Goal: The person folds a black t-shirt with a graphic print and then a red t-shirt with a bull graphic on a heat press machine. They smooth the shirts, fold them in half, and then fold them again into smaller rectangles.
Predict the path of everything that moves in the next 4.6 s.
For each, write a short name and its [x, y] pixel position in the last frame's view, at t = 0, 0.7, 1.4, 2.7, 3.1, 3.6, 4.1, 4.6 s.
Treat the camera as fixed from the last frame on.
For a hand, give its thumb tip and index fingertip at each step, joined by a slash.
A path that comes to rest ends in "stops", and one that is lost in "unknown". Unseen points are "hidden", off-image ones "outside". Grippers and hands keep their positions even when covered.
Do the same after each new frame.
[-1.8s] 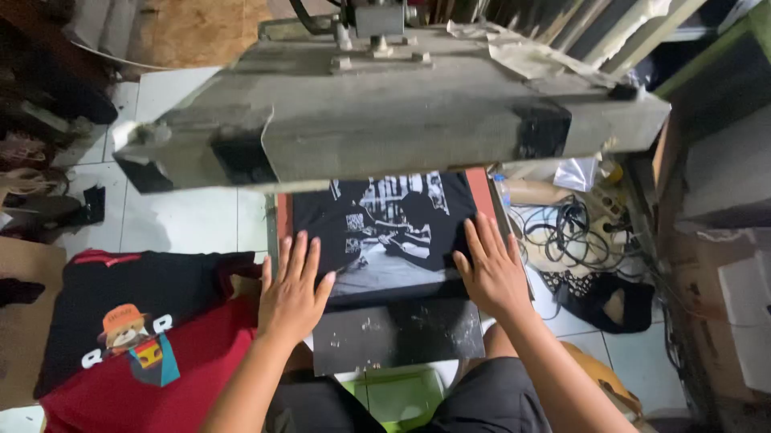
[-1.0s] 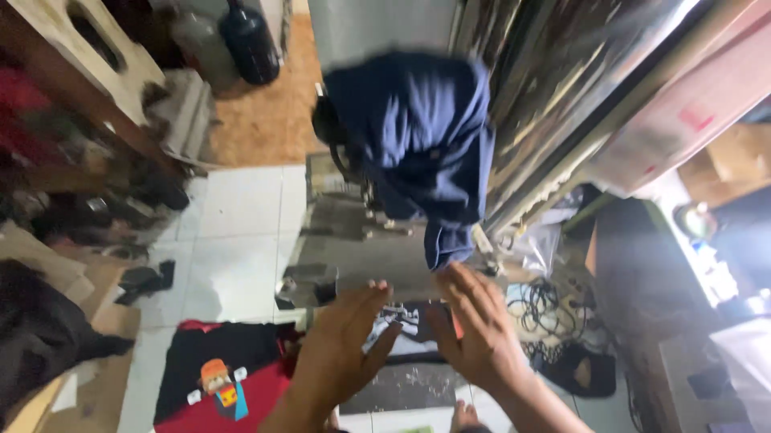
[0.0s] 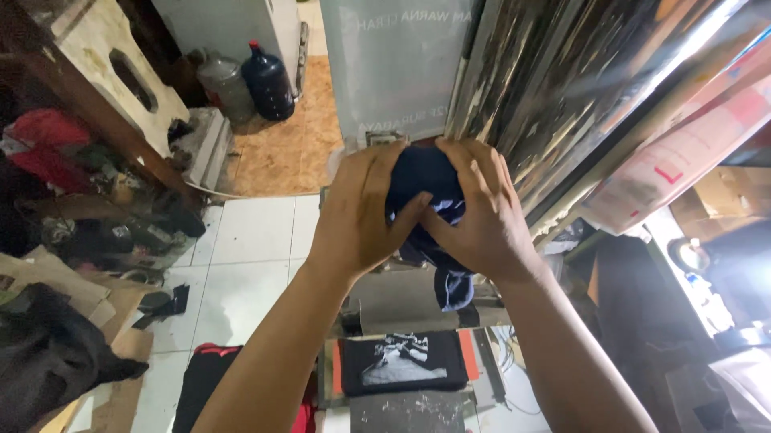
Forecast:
heat press handle wrapped in navy cloth: [424, 190] [422, 188] [423, 233] [421, 366] stops
left hand: [426, 195]/[403, 140] [424, 196]/[401, 146] [427, 248]/[404, 198] [408, 418]/[401, 403] [407, 417]/[401, 402] [407, 417]/[402, 395] stops
right hand: [421, 199]/[440, 144] [419, 195]/[435, 138] [422, 248]/[439, 197] [423, 419]/[425, 395] stops

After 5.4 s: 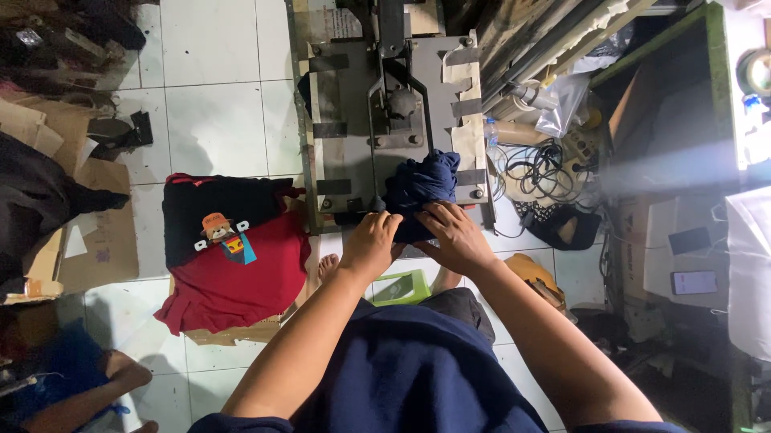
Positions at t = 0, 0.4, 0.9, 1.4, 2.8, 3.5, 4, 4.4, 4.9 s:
heat press handle wrapped in navy cloth: [417, 195] [420, 198] [441, 120] outside outside outside hidden hidden hidden
left hand: [402, 246]/[398, 221] [411, 247]/[404, 219] [428, 172]/[420, 125] outside outside [361, 191]/[360, 179] [378, 194]/[374, 175] [347, 193]/[323, 190] [350, 215]/[333, 217]
right hand: [415, 244]/[419, 218] [418, 246]/[421, 216] [447, 172]/[463, 106] outside outside [456, 185]/[460, 170] [406, 194]/[404, 176] [446, 181]/[464, 182] [446, 199]/[464, 204]

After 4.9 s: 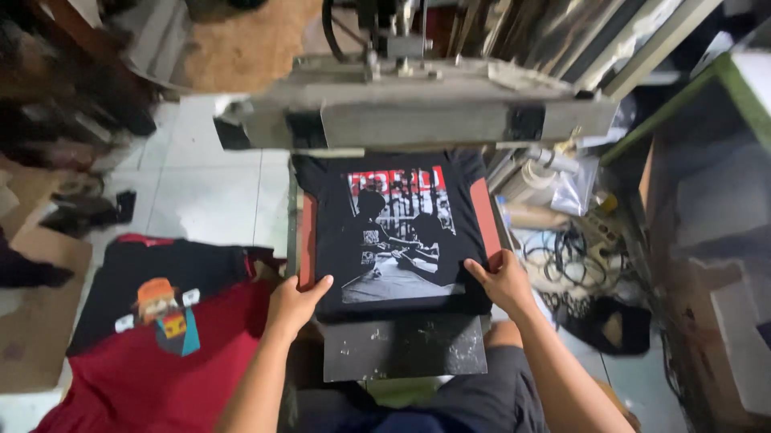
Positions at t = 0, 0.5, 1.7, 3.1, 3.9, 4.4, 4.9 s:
black t-shirt with graphic print: [395, 231] [391, 230] [395, 229] [398, 234] [403, 243] [398, 274] [400, 261]
left hand: [335, 277]/[312, 286] [326, 318]/[310, 332] [325, 300]/[317, 302] [329, 278]/[319, 278] [329, 333]/[315, 317] [330, 311]/[317, 287] [389, 305]/[389, 275]
right hand: [466, 262]/[491, 271] [472, 299]/[499, 310] [478, 292]/[487, 289] [478, 275]/[485, 273] [485, 311]/[489, 302] [478, 306]/[490, 285] [399, 303]/[400, 271]

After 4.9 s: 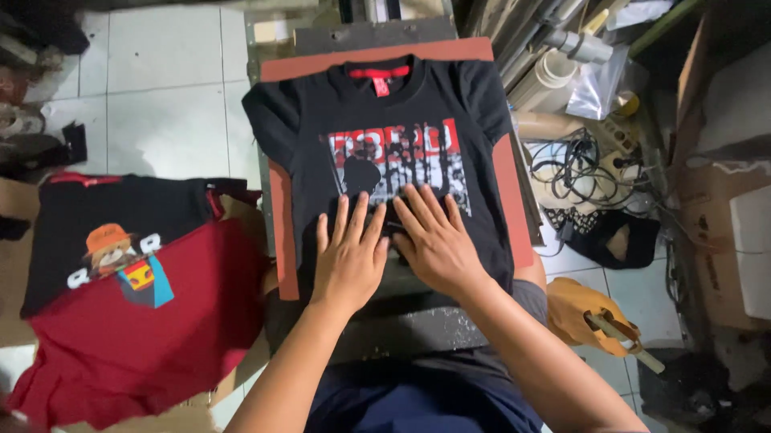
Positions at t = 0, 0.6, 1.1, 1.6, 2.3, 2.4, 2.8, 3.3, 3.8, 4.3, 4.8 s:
left hand: [385, 241]/[384, 206] [386, 240]/[381, 205] [390, 217]/[384, 177] [394, 220]/[381, 172] [350, 232]/[328, 196] [362, 239]/[347, 209] [384, 262]/[381, 234] [378, 273]/[380, 225] [386, 266]/[372, 223] [383, 256]/[391, 220] [364, 255]/[350, 216]
right hand: [397, 238]/[397, 201] [404, 199]/[414, 162] [405, 217]/[413, 178] [410, 201]/[419, 175] [437, 213]/[449, 178] [424, 232]/[429, 207] [408, 260]/[417, 222] [394, 259]/[406, 212] [425, 256]/[436, 218] [402, 252]/[399, 218] [448, 225]/[461, 188]

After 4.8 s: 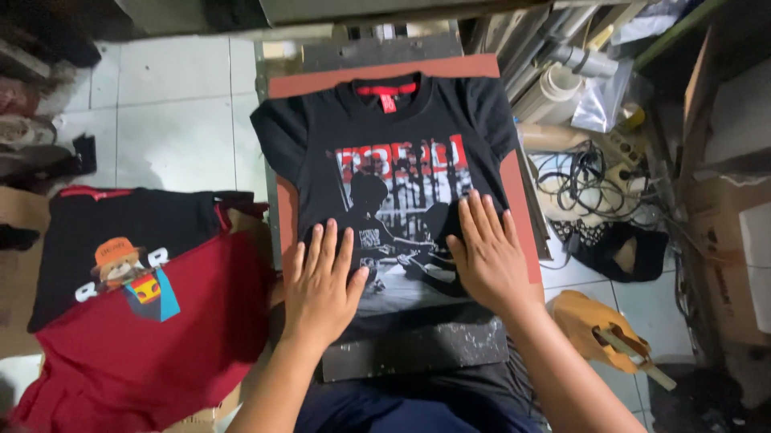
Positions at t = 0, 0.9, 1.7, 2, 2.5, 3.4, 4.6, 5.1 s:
black t-shirt with graphic print: [400, 202] [399, 213] [404, 207] [412, 236] [400, 180] [393, 191] [397, 197] [397, 200]
left hand: [366, 271]/[352, 231] [309, 253]/[300, 254] [291, 233]/[303, 223] [283, 231]/[288, 212] [303, 220]/[306, 232] [382, 248]/[389, 220] [317, 230]/[306, 224] [320, 222]/[308, 222]
right hand: [450, 239]/[462, 202] [500, 234]/[508, 230] [511, 212]/[517, 193] [536, 204]/[552, 159] [476, 204]/[484, 179] [409, 250]/[404, 221] [487, 214]/[492, 212] [488, 206]/[494, 206]

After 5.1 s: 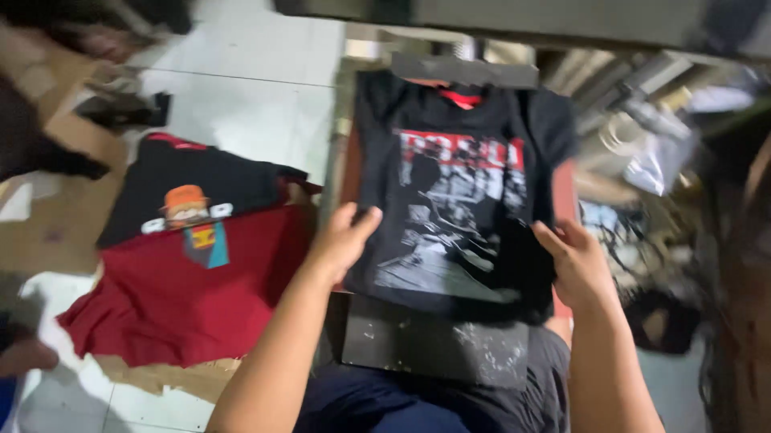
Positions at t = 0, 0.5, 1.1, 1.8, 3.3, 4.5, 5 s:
black t-shirt with graphic print: [455, 204] [456, 201] [451, 236] [274, 300] [170, 187] stops
red t-shirt with bull graphic: [193, 289] [193, 289] [193, 289] [193, 289] [216, 288] [493, 202] [453, 202]
left hand: [384, 207]/[368, 206] [380, 183]/[358, 183] [324, 203]/[321, 188] [99, 260]/[91, 253] [165, 259]/[160, 247] [334, 154]/[320, 147] [364, 233]/[344, 221]
right hand: [542, 230]/[546, 232] [549, 201]/[552, 203] [603, 237]/[612, 207] [430, 221]/[437, 220] [249, 237]/[252, 228] [670, 206]/[694, 188] [552, 257]/[573, 244]

